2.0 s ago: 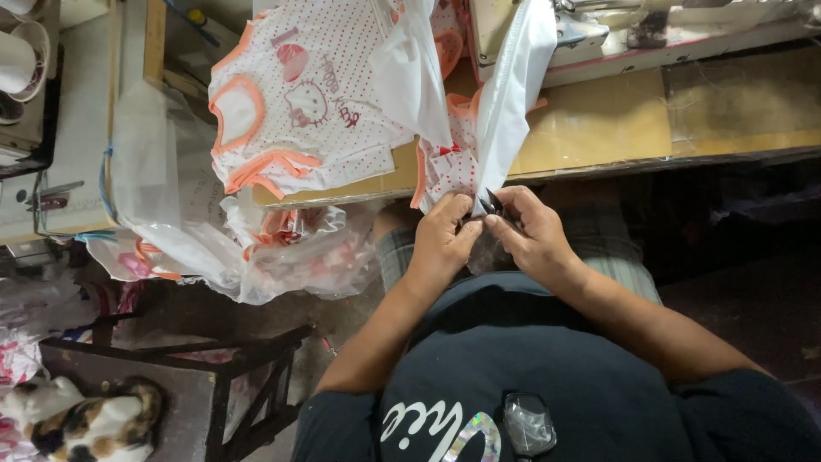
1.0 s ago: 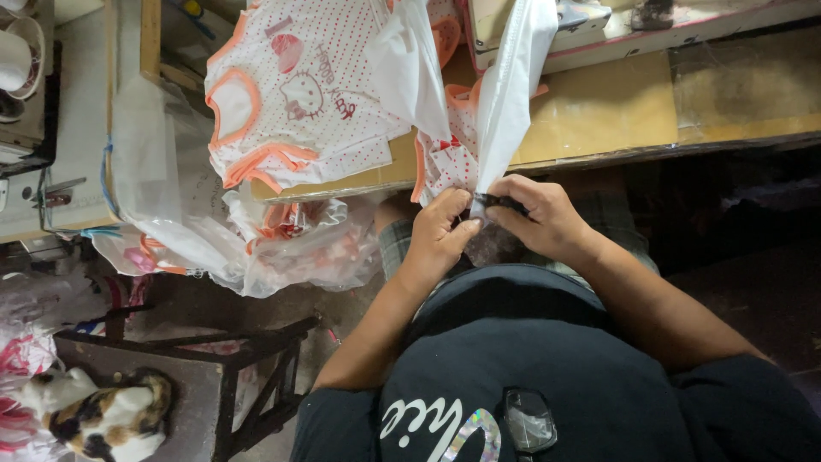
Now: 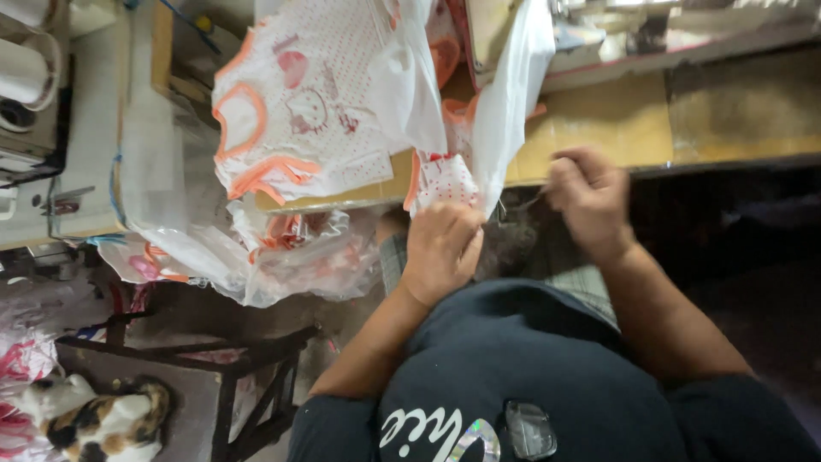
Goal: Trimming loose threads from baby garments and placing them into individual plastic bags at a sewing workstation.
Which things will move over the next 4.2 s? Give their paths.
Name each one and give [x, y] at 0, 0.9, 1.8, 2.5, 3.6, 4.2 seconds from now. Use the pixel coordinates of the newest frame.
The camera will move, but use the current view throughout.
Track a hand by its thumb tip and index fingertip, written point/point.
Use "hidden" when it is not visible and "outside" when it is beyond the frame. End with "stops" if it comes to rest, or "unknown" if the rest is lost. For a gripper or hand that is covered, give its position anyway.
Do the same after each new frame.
blue thread snips: [559, 187] [722, 107] stops
Hello Kitty baby shirt with orange trim: [477, 139] outside stops
Hello Kitty baby shirt with orange trim: [308, 105] [282, 98] [443, 274] [499, 145] [523, 148] [519, 148]
left hand: [477, 226]/[480, 221] [377, 132]/[376, 123] [329, 305]/[282, 294] [529, 46]/[542, 31] [550, 21]/[556, 17] [560, 79]/[549, 29]
right hand: [560, 163]/[553, 157] [662, 131]/[653, 125] [585, 204]/[578, 170] [545, 90]/[564, 69] [555, 82]/[550, 98] [566, 94]/[550, 104]

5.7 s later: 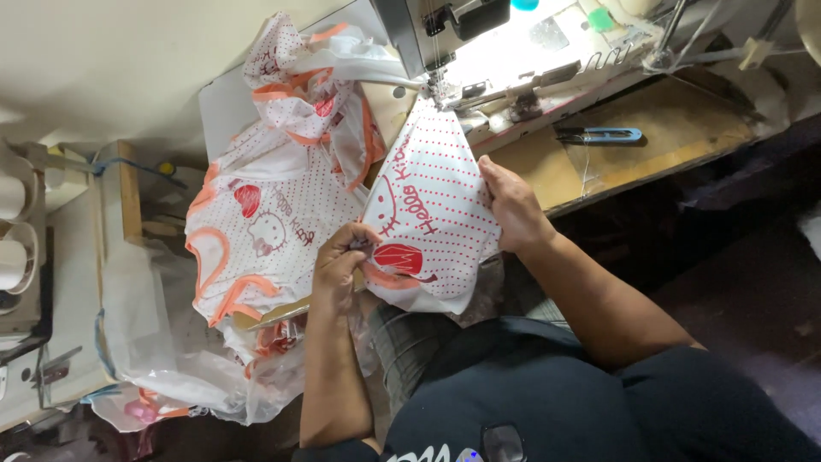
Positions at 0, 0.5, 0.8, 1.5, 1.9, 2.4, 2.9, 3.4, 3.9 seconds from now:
blue thread snips: [600, 135] [600, 135] [600, 135] [600, 135] [600, 135] [600, 135] [600, 135] [615, 145] [616, 150]
Hello Kitty baby shirt with orange trim: [321, 108] [321, 108] [321, 108] [321, 108] [321, 108] [321, 108] [321, 108] [321, 108] [300, 79]
Hello Kitty baby shirt with orange trim: [430, 216] [424, 203] [412, 186] [418, 180] [419, 172] [415, 154] [396, 128] [370, 111] [379, 115]
left hand: [370, 259]/[385, 239] [373, 228]/[386, 213] [345, 157]/[357, 151] [401, 225]/[411, 210] [384, 182]/[400, 165] [407, 202]/[408, 192] [403, 168]/[411, 152] [434, 134]/[438, 114] [337, 106]/[349, 122]
right hand: [496, 159]/[484, 173] [470, 174]/[469, 182] [464, 160]/[462, 170] [466, 153]/[464, 163] [465, 143]/[463, 154] [462, 146]/[462, 156] [458, 147]/[460, 160] [598, 160]/[585, 142] [638, 152]/[621, 145]

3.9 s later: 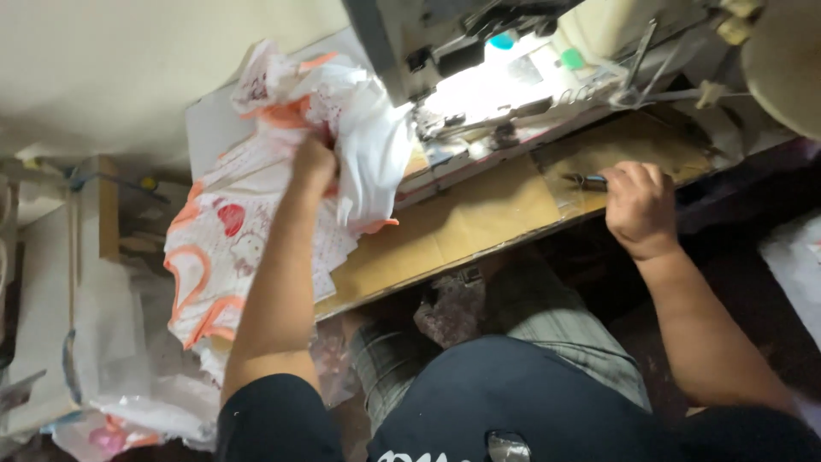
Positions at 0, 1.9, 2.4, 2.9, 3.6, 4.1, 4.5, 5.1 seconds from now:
blue thread snips: [595, 181] hidden [601, 100] stops
Hello Kitty baby shirt with orange trim: [369, 141] [354, 125] stops
Hello Kitty baby shirt with orange trim: [244, 244] [229, 258] [215, 269] [366, 277] [409, 260] [407, 259] [411, 256] [406, 252]
left hand: [328, 131]/[339, 146] [344, 251]/[345, 248] [256, 305]/[256, 301] [347, 192]/[338, 171] [410, 170]/[433, 153] [409, 174]/[429, 159] [417, 157]/[430, 157] [448, 177]/[423, 143]
right hand: [616, 183]/[600, 175] [484, 208]/[453, 205] [332, 248]/[325, 242] [415, 181]/[413, 169] [449, 181]/[439, 192] [454, 182]/[443, 178] [444, 188]/[439, 200] [451, 182]/[447, 192]

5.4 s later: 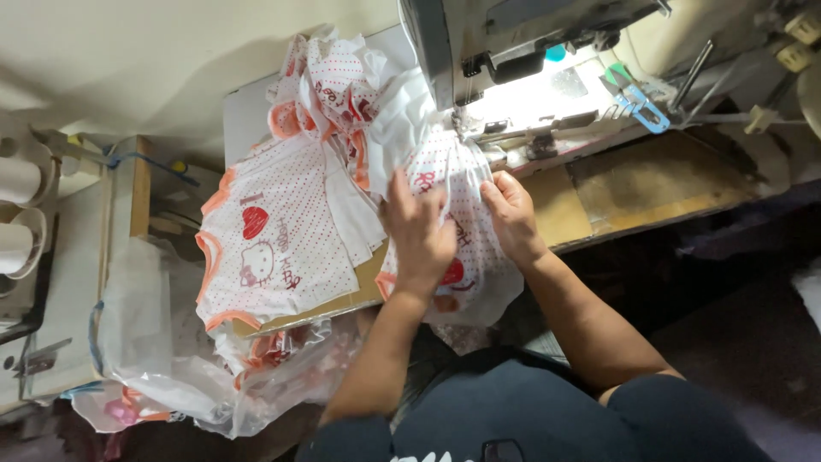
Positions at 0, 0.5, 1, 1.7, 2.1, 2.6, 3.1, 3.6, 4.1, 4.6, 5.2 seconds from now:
Hello Kitty baby shirt with orange trim: [455, 231] [430, 221] [434, 201] [443, 214] [444, 216] [440, 218] [443, 214] [440, 210] [444, 206] [444, 204] [435, 178]
left hand: [443, 212]/[437, 193] [359, 192]/[373, 182] [426, 253]/[440, 215] [433, 294]/[449, 275] [431, 294]/[452, 274] [425, 294]/[448, 270] [407, 278]/[429, 255] [394, 251]/[418, 223] [394, 240]/[416, 211] [393, 235]/[415, 206] [374, 160]/[387, 140]
right hand: [481, 184]/[479, 192] [480, 186]/[477, 199] [500, 182]/[496, 187] [492, 190]/[504, 174] [506, 188]/[491, 187] [485, 196]/[485, 206] [502, 184]/[495, 183] [484, 180]/[483, 194] stops

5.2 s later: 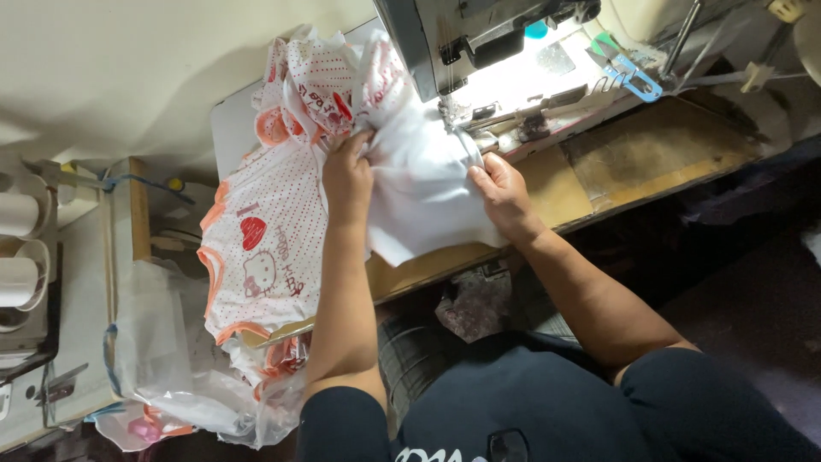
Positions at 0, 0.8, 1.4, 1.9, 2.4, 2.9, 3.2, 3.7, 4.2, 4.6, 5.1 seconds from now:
Hello Kitty baby shirt with orange trim: [423, 167] [395, 135] [344, 91] stops
Hello Kitty baby shirt with orange trim: [269, 246] [269, 246] [258, 246] [257, 244] [437, 372] [435, 248] [440, 249] [449, 251] [453, 235] [452, 216] [433, 217]
left hand: [361, 155]/[372, 133] [399, 161]/[381, 119] [304, 192]/[307, 209] [328, 292]/[319, 282] [323, 379]/[316, 380] [443, 153]/[439, 117] [437, 157]/[451, 152] [452, 159]/[451, 147] [465, 158]/[444, 127] [416, 250]/[425, 243] [380, 233]/[394, 212]
right hand: [475, 166]/[476, 179] [474, 166]/[468, 177] [477, 191]/[475, 195] [343, 278]/[327, 270] [503, 235]/[496, 223] [456, 157]/[461, 142] [476, 170]/[472, 164] [467, 177]/[468, 192] [478, 157]/[471, 174] [492, 175]/[488, 168] [475, 188]/[470, 199]

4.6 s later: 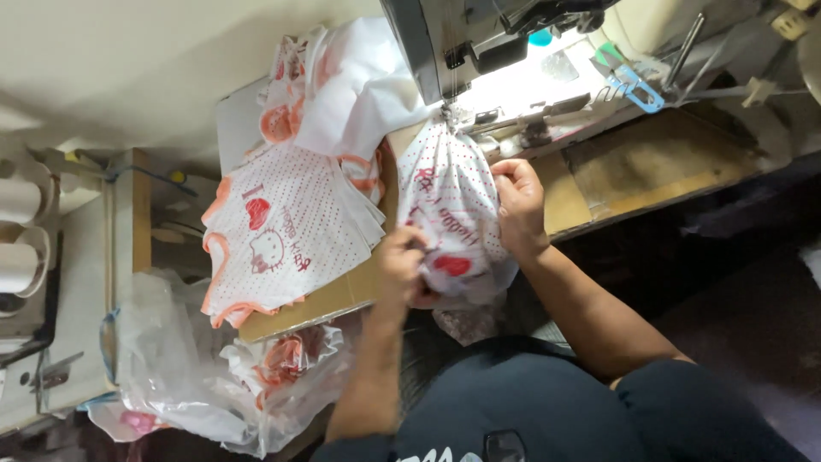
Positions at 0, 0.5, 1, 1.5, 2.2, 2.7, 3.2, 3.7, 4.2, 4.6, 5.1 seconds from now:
Hello Kitty baby shirt with orange trim: [455, 216] [437, 216] [434, 197] [422, 191] [433, 184] [432, 184] [432, 187] [434, 189] [431, 193] [433, 192] [425, 178]
left hand: [418, 248]/[427, 241] [383, 229]/[398, 209] [382, 151]/[386, 126] [426, 243]/[436, 226] [398, 192]/[414, 168] [417, 118]/[431, 112] [422, 110]/[416, 95] [422, 107]/[415, 92] [416, 101]/[418, 57] [416, 98]/[402, 65] [430, 219]/[425, 210]
right hand: [498, 177]/[494, 169] [480, 189]/[475, 199] [477, 168]/[473, 181] [481, 164]/[478, 177] [478, 163]/[478, 177] [476, 163]/[481, 179] [473, 175]/[490, 193] [472, 178]/[493, 197] [472, 183]/[493, 201] [473, 179]/[481, 197] [478, 176]/[477, 188]

